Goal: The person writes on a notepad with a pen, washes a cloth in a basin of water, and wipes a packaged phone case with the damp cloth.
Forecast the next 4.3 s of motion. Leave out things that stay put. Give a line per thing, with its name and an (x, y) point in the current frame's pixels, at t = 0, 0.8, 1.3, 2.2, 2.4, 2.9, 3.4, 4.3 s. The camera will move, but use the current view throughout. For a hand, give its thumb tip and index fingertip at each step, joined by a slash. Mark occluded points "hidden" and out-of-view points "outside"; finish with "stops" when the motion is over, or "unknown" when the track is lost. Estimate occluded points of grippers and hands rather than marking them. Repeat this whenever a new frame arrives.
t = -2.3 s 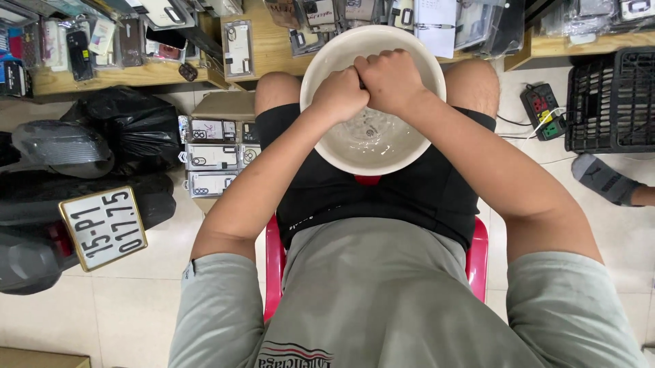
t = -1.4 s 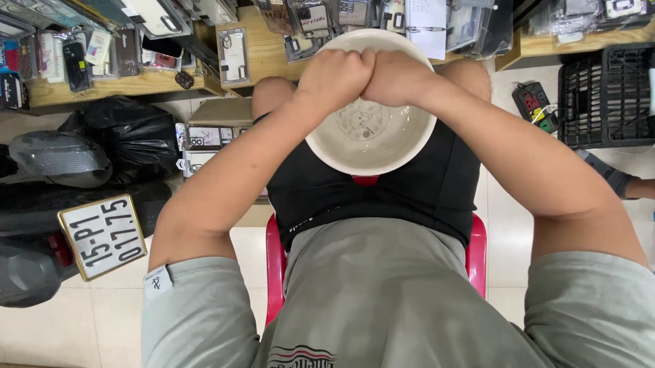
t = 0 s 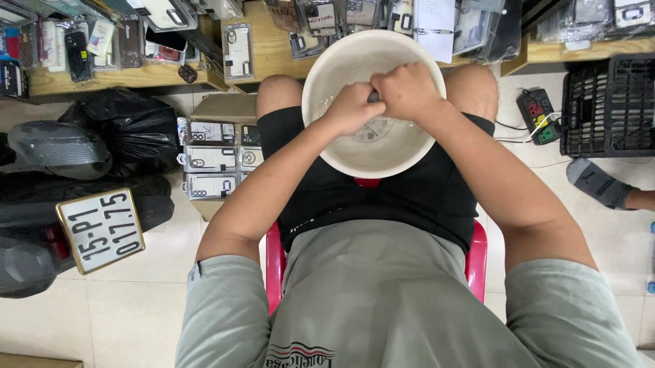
gray cloth: (375, 97) (373, 77) (386, 82) (406, 13) (408, 41) (385, 74) (351, 63) (369, 104)
left hand: (379, 107)/(368, 109) (357, 72)/(350, 89) (385, 82)/(361, 94) (352, 31)/(316, 22) (366, 44)/outside (387, 71)/(401, 64) (394, 104)/(380, 101) (334, 78)/(323, 77)
right hand: (384, 97)/(387, 92) (393, 67)/(387, 48) (388, 43)/(398, 28) (436, 26)/outside outside (431, 8)/outside (352, 113)/(381, 54) (402, 92)/(414, 89)

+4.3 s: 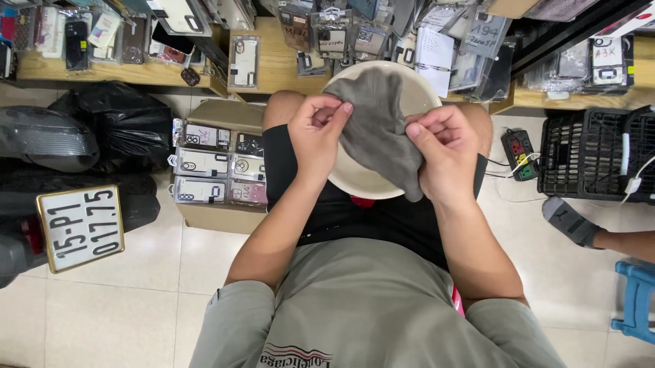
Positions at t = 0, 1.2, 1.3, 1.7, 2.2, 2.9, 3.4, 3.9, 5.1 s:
gray cloth: (379, 131) (331, 213) (332, 211) (324, 200) (343, 121) (331, 90) (312, 92) (326, 92) (343, 85)
cream plastic basin: (379, 131) (376, 135) (376, 134) (382, 121) (445, 81) (509, 142) (462, 173) (453, 176) (470, 148)
left hand: (348, 104)/(337, 101) (324, 193)/(332, 198) (325, 193)/(334, 197) (308, 187)/(321, 183) (314, 106)/(334, 89) (315, 73)/(327, 72) (296, 76)/(302, 74) (308, 79)/(316, 77) (337, 80)/(335, 66)
right hand: (410, 124)/(421, 122) (402, 94)/(414, 100) (405, 95)/(408, 97) (424, 86)/(434, 89) (523, 63)/(540, 56) (547, 170)/(557, 171) (476, 204)/(482, 205) (455, 203)/(462, 209) (475, 149)/(467, 147)

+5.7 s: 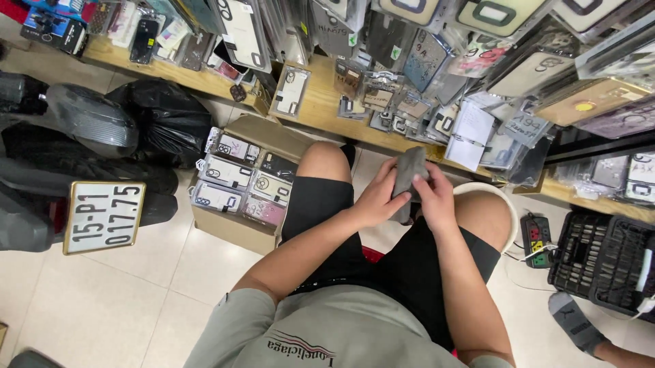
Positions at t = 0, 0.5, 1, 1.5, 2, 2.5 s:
gray cloth: (408, 179) (399, 185) (407, 197) (388, 236) (386, 223) (431, 264)
left hand: (408, 192)/(409, 166) (403, 185)/(398, 171) (370, 191)/(371, 169) (379, 207)/(378, 187) (337, 185)/(359, 168) (343, 211)/(341, 207)
right hand: (417, 176)/(416, 164) (413, 187)/(419, 166) (432, 210)/(444, 204) (413, 233)/(442, 192) (435, 228)/(443, 223) (557, 272)/(566, 270)

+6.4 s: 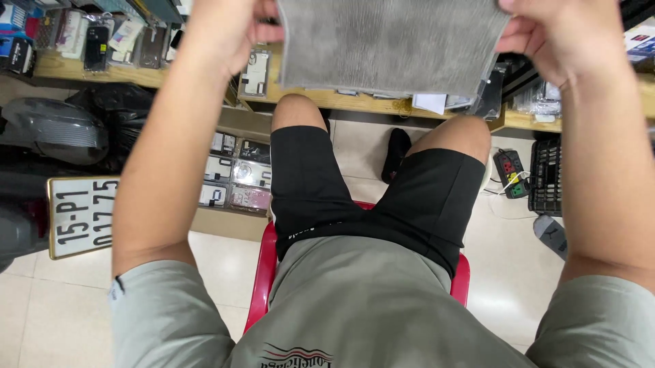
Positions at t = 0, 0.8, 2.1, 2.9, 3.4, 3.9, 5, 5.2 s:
gray cloth: (387, 43) (386, 146) (366, 142) (359, 143) (372, 155) (383, 113) (370, 156) (400, 139)
left hand: outside (389, 132)/(384, 119) (360, 127)/(364, 114) (337, 121)/(344, 113) (349, 153)/(356, 134) (394, 137)/(391, 136) (352, 142)/(336, 161) (311, 128)/(312, 125)
right hand: (491, 7)/(498, 0) (396, 130)/(396, 122) (377, 145)/(390, 135) (394, 145)/(403, 145) (401, 145)/(412, 120) (410, 110)/(386, 121) (398, 138)/(373, 138) (427, 121)/(406, 118)

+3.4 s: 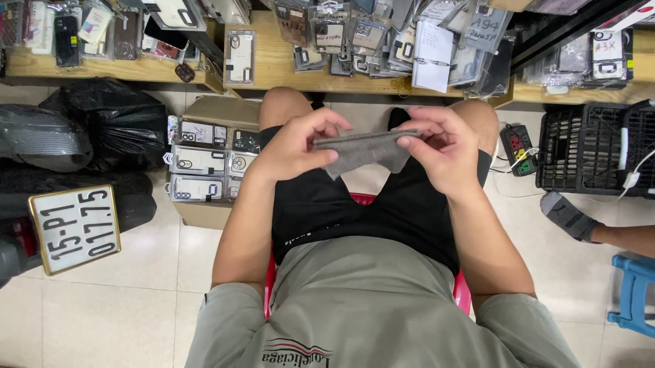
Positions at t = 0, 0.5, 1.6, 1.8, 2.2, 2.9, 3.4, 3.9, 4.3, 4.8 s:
gray cloth: (365, 152) (376, 101) (365, 149) (398, 125) (399, 115) (388, 125) (387, 125) (388, 121) (394, 119) (447, 108)
packaged clear phone case: (239, 57) (239, 57) (239, 57) (239, 57) (239, 57) (232, 41) (237, 67) (257, 63) (363, 59) (432, 59)
left hand: (340, 153)/(347, 131) (390, 129)/(387, 128) (343, 136)/(327, 158) (299, 122)/(299, 118) (248, 104)/(229, 92) (239, 72)/(228, 51) (254, 97)/(219, 72) (260, 94)/(229, 89) (349, 117)/(308, 82) (313, 84)/(332, 69)
right hand: (397, 139)/(409, 111) (407, 96)/(381, 109) (395, 127)/(368, 127) (427, 105)/(404, 100) (404, 114)/(398, 117) (396, 120)/(395, 118) (394, 116)/(394, 117) (397, 106)/(396, 107) (414, 98)/(393, 85) (473, 88)/(451, 78)

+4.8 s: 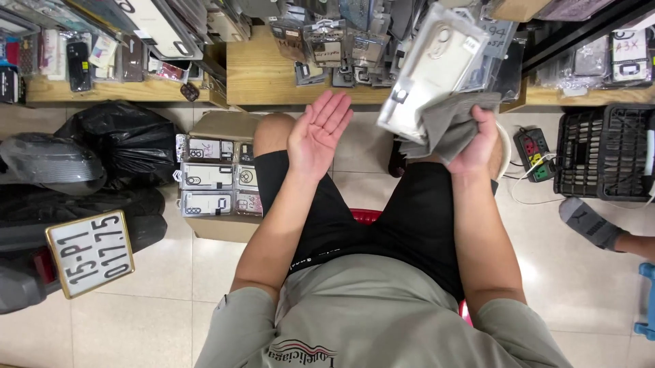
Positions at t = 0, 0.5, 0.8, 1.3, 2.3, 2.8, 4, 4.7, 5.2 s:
gray cloth: (450, 125) (430, 140) (412, 171) (424, 167) (434, 159) (365, 172) (394, 146) (360, 206) (431, 187)
packaged clear phone case: (433, 74) (393, 111) (355, 141) (358, 144) (353, 165) (344, 167) (371, 177) (359, 161) (346, 153)
left hand: (308, 108)/(328, 91) (338, 107)/(340, 125) (315, 125)/(374, 104) (371, 202)/(349, 119) (318, 144)/(369, 127) (311, 147)/(349, 136) (343, 150)/(381, 150) (324, 133)/(375, 128) (312, 136)/(348, 114)
right hand: (477, 104)/(454, 93) (447, 124)/(429, 114) (429, 148)/(397, 140) (446, 161)/(433, 153) (439, 175)/(441, 152) (361, 227)/(348, 161) (383, 165)/(391, 122) (342, 260)/(322, 212) (463, 195)/(454, 179)

